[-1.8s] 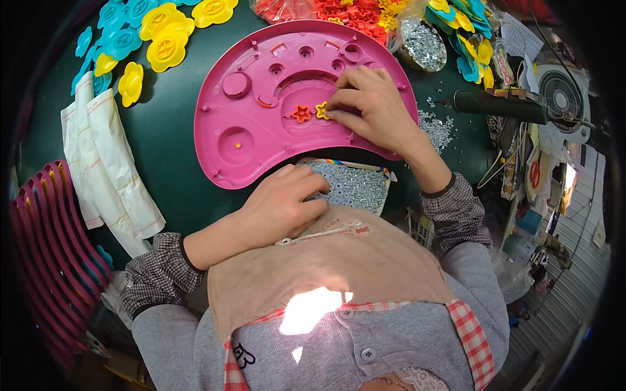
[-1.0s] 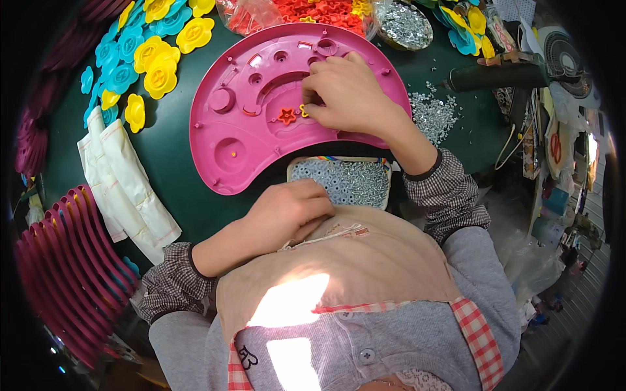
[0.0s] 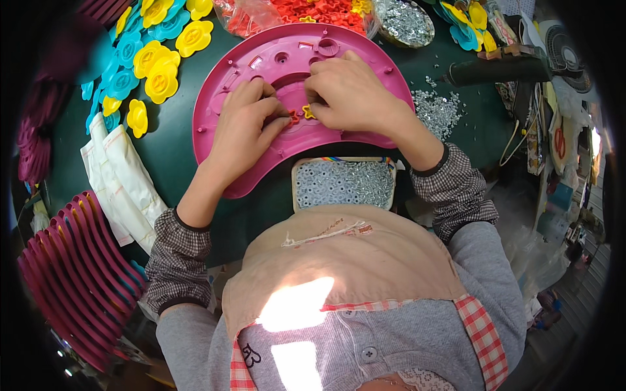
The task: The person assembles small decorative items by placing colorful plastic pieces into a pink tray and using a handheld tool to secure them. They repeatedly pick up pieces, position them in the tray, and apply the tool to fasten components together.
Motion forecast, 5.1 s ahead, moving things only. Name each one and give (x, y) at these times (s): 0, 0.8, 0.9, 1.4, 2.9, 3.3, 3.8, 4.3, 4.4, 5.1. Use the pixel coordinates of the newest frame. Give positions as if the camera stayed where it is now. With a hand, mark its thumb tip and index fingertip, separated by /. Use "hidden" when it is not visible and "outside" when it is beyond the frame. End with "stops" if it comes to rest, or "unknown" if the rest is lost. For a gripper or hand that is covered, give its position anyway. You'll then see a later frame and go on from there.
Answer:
white paper wrapper: (133, 184) (133, 184) (133, 184) (133, 184) (134, 220) (159, 198) (117, 24) hidden (112, 26) (176, 358)
bunch of wired circuit boards: hidden hidden hidden hidden hidden hidden (161, 172) (151, 188) stops
left hand: (284, 122)/(280, 113) (285, 107)/(284, 91) (274, 109)/(272, 94) (159, 147)/(140, 138) (118, 238)/(117, 220) (163, 221)/(144, 195) (155, 197)/(147, 182) (105, 223)/(100, 190) (86, 238)/(88, 180) (168, 357)/(165, 356)
right hand: (320, 105)/(322, 101) (317, 101)/(321, 93) (360, 74)/(367, 70) (540, 114)/(554, 124) (239, 269)/(238, 263) (143, 203)/(154, 188) unknown

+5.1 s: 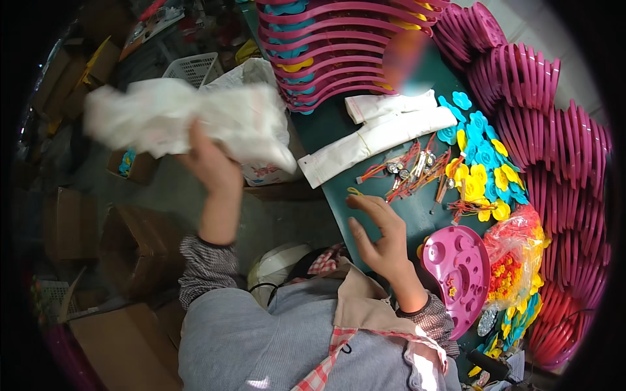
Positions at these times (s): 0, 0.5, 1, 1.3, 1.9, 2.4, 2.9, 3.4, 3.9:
dark green electric screwdriver: (487, 365) (487, 365) (487, 365) (487, 365) (487, 365) (487, 365) (478, 367) (468, 384) (467, 388)
white paper wrapper: (191, 119) (244, 100) (244, 100) (248, 88) hidden hidden hidden hidden hidden
left hand: (206, 111)/(197, 101) (233, 88)/(220, 80) (273, 126)/(281, 138) (240, 105)/(236, 96) (334, 126)/(333, 108) (415, 263)/(429, 254) (435, 297)/(447, 296) (435, 296)/(443, 296) (439, 339)/(446, 335)
right hand: (352, 222)/(351, 199) (351, 195)/(350, 171) (306, 201)/(292, 176) (330, 217)/(324, 193) (343, 246)/(344, 217) (459, 316)/(472, 303) (469, 363)/(480, 365) (473, 361)/(484, 364) (478, 374)/(492, 374)

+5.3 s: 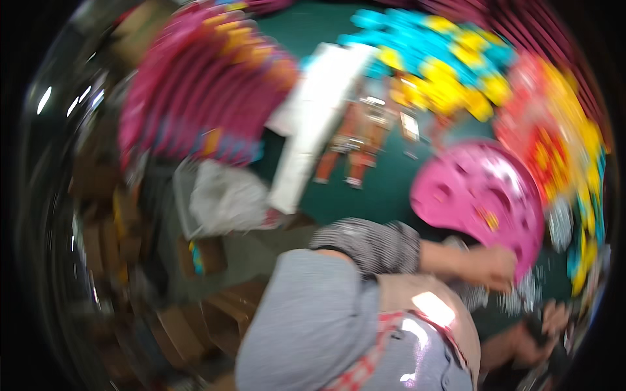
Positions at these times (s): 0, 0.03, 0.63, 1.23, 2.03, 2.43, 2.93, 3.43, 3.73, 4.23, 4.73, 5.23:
dark green electric screwdriver: (541, 332) (543, 326) (552, 294) (544, 299) (551, 333) (554, 329) (562, 311) (556, 289) (567, 264) (557, 298) (549, 308) (538, 284)
left hand: (505, 300)/(503, 288) (505, 297)/(503, 284) (511, 271)/(504, 260) (506, 279)/(497, 266) (493, 277)/(500, 267) (494, 276)/(502, 266) (489, 268)/(499, 253) (484, 256)/(489, 252) unknown
right hand: (556, 334)/(560, 327) (557, 330)/(558, 326) (570, 302)/(565, 298) (562, 311)/(559, 304) (548, 333)/(579, 314) (552, 330)/(581, 310) (553, 282)/(573, 281) (540, 259)/(558, 258) (545, 243)/(558, 236) (541, 277)/(560, 270) (540, 305)/(572, 283) (527, 285)/(562, 253)

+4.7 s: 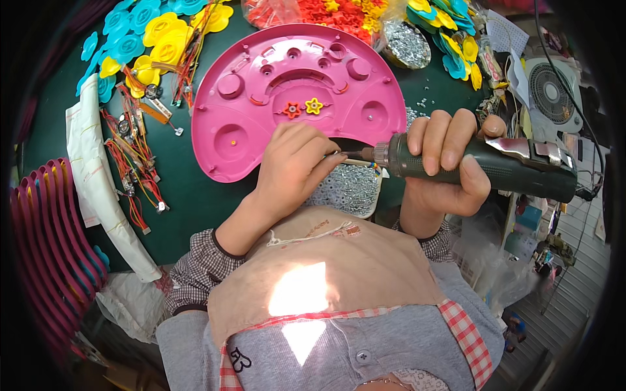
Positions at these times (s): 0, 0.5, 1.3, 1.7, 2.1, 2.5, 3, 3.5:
dark green electric screwdriver: (479, 163) (438, 159) (298, 100) (310, 120) (300, 100) (281, 102) (436, 159) (471, 192)
left hand: (338, 160)/(335, 151) (300, 166)/(297, 154) (255, 160)/(211, 132) (248, 154)/(234, 149) (259, 159)/(212, 125) (262, 157)/(217, 125) (287, 168)/(270, 152) (339, 183)/(338, 175)
right hand: (462, 164)/(495, 112) (417, 170)/(452, 87) (235, 118)/(247, 58) (250, 124)/(277, 51) (236, 118)/(242, 67) (219, 132)/(217, 99) (360, 159)/(384, 122) (423, 186)/(450, 146)

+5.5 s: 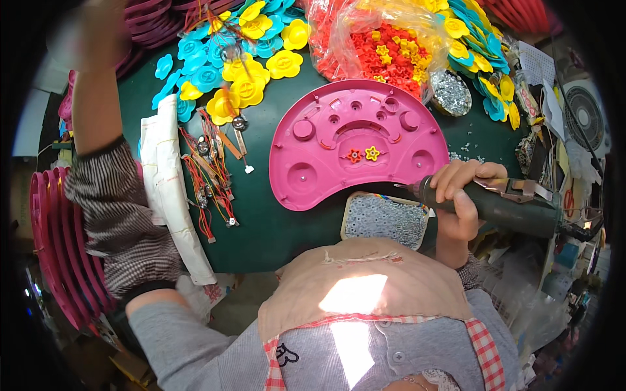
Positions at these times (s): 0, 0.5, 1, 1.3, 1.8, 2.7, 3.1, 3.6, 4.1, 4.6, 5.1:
dark green electric screwdriver: (492, 205) (493, 214) (499, 205) (503, 202) (481, 171) (477, 220) (498, 226) (491, 210) (462, 158) (474, 174) (489, 224)
orange circuit board with wires and buzzer: hidden (159, 10) (96, 58) (329, 112) (373, 151) (374, 155) (374, 155) (374, 155) (367, 156) stops
right hand: (457, 194)/(482, 168) (457, 202)/(480, 176) (462, 194)/(486, 166) (469, 187)/(497, 161) (440, 153)/(464, 122) (436, 211)/(452, 187) (472, 232)/(500, 199) (453, 211)/(481, 175) (407, 145)/(427, 114) (429, 168)/(457, 135) (449, 229)/(476, 195)

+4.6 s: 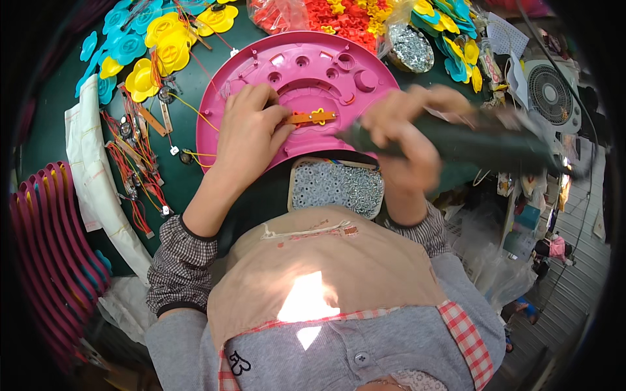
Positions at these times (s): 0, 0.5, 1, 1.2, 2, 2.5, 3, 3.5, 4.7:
dark green electric screwdriver: (455, 140) (474, 202) (461, 171) (430, 108) (497, 105) (492, 66) (504, 110) (500, 118) (457, 76)
left hand: (290, 128)/(289, 115) (337, 189)/(344, 177) (318, 170)/(311, 153) (308, 177)/(297, 145) (185, 165)/(183, 150) (344, 67)/(347, 55) (340, 68)/(346, 57) (355, 86)/(361, 65) (344, 90)/(342, 74)
right hand: (394, 130)/(432, 91) (424, 207)/(458, 166) (384, 165)/(419, 118) (336, 98)/(363, 60) (455, 75)/(481, 57) (460, 42)/(468, 43) (477, 80)/(501, 65) (471, 95)/(497, 73) (414, 49)/(436, 36)

